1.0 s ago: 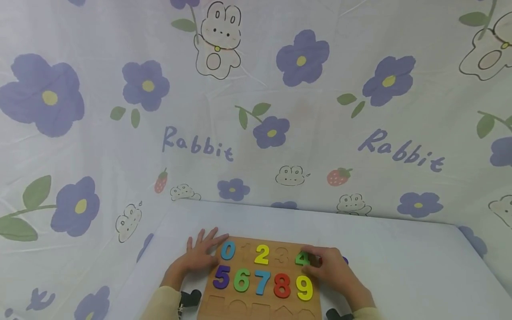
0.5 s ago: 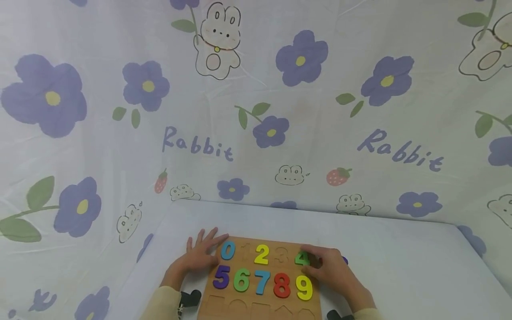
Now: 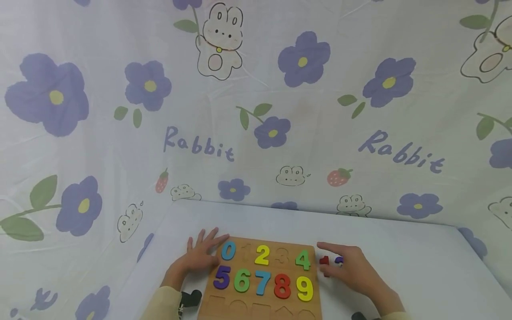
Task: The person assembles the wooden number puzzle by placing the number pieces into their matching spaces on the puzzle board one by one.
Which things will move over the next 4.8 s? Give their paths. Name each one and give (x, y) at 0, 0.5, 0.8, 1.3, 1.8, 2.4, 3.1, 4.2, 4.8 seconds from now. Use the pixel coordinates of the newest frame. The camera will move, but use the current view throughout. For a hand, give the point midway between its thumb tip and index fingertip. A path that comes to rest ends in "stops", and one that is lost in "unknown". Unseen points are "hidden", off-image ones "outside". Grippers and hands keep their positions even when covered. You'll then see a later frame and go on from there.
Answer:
purple number 3 piece: (340, 262) (340, 262) (340, 262) (342, 267) (343, 265) (330, 249) (300, 246) (285, 256) (282, 258)
right hand: (316, 247) (340, 253) (339, 255) (335, 258) (337, 256) (326, 242) (299, 239) (283, 247) (280, 249)

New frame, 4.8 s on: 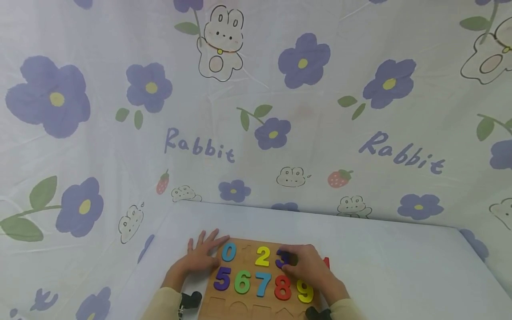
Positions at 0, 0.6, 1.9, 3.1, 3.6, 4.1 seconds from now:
red number 1 piece: (327, 263) (327, 263) (327, 263) (326, 267) (303, 247) (264, 242)
right hand: (281, 250) (287, 246) (327, 256) (322, 255) (301, 238) (266, 234)

